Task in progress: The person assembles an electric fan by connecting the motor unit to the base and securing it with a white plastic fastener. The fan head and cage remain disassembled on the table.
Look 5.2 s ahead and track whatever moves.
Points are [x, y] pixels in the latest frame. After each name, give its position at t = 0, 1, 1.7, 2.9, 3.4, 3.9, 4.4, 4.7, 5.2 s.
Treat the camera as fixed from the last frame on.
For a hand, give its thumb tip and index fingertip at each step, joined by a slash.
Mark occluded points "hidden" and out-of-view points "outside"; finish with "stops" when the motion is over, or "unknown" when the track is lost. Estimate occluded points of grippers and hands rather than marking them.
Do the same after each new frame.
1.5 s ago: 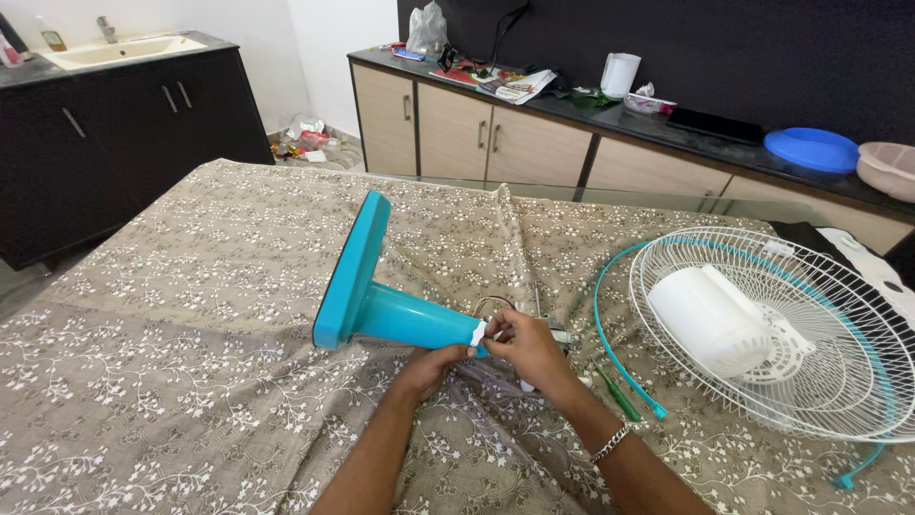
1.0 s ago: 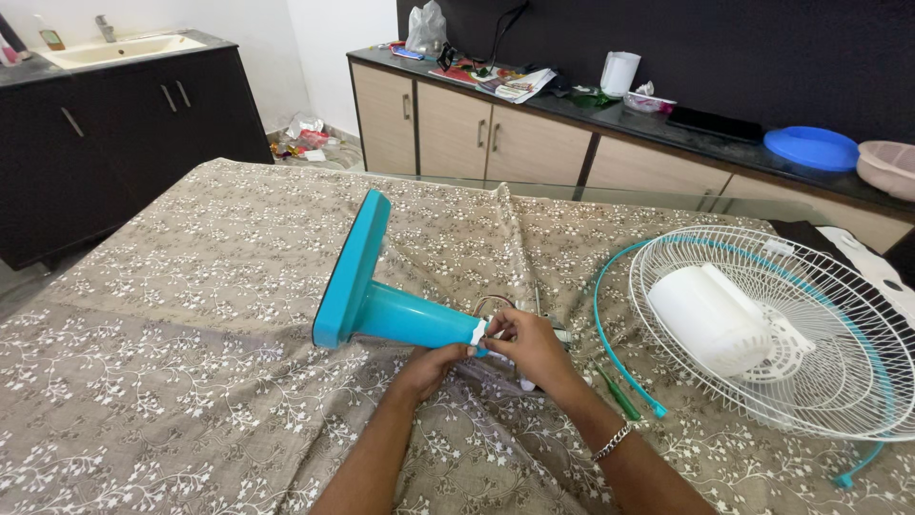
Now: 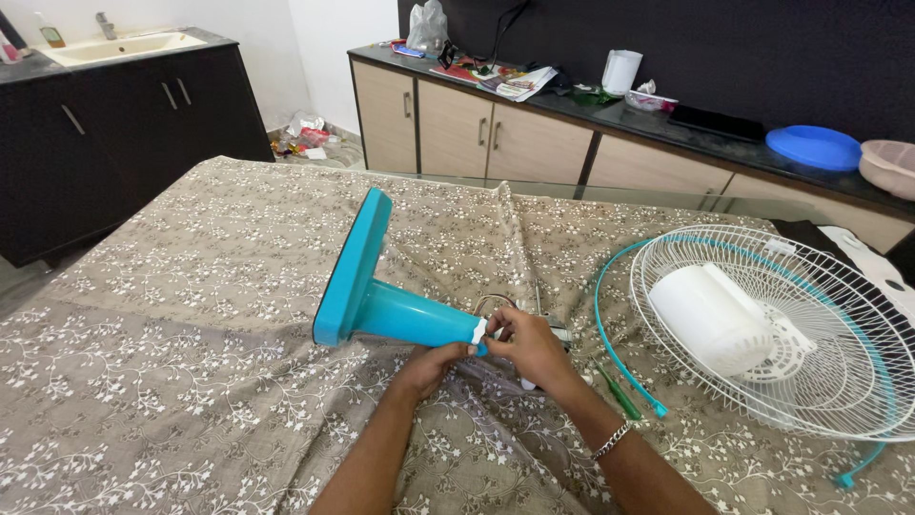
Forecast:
right hand: [485, 344]/[492, 335] [485, 347]/[491, 336] [489, 356]/[496, 340] [488, 350]/[491, 339] [490, 347]/[492, 335] [485, 358]/[488, 333] [491, 361]/[492, 336] [490, 374]/[488, 340] [483, 393]/[480, 330]

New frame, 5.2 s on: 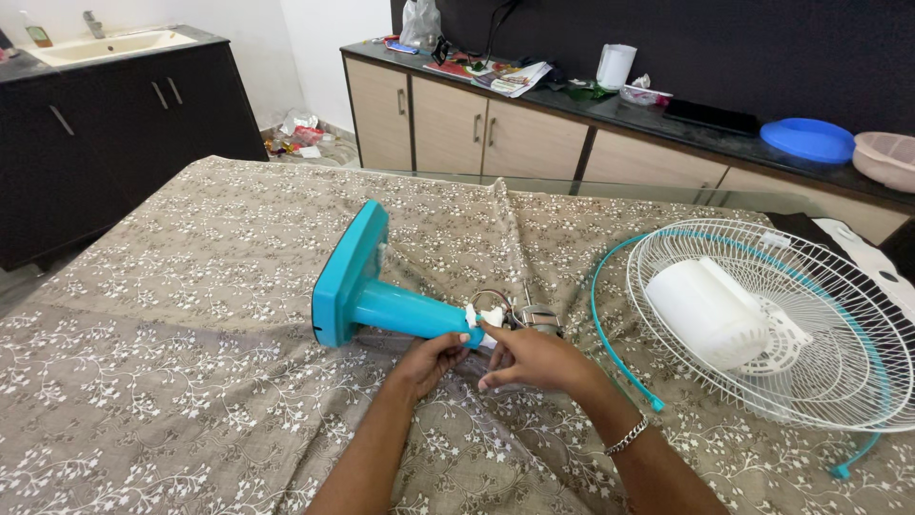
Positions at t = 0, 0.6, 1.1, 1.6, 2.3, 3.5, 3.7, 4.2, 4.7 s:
right hand: [482, 388]/[478, 326] [467, 376]/[480, 318] [476, 358]/[488, 306] [461, 374]/[483, 316] [460, 369]/[486, 321] [483, 326]/[478, 317] stops

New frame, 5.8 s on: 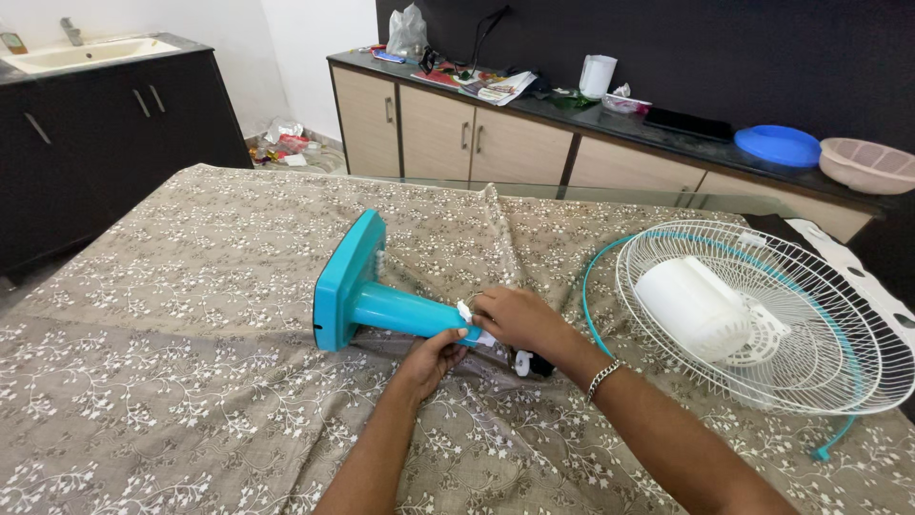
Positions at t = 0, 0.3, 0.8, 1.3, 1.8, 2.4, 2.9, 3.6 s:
left hand: [461, 331]/[461, 326] [461, 332]/[462, 326] [461, 330]/[464, 326] [461, 332]/[462, 329] [460, 332]/[462, 328] [461, 331]/[464, 327] [461, 329]/[465, 325] [465, 334]/[448, 303]
right hand: [475, 322]/[480, 311] [482, 322]/[484, 312] [474, 325]/[480, 309] [474, 324]/[478, 312] [476, 323]/[482, 313] [474, 322]/[480, 312] [499, 335]/[512, 300] [543, 383]/[557, 317]

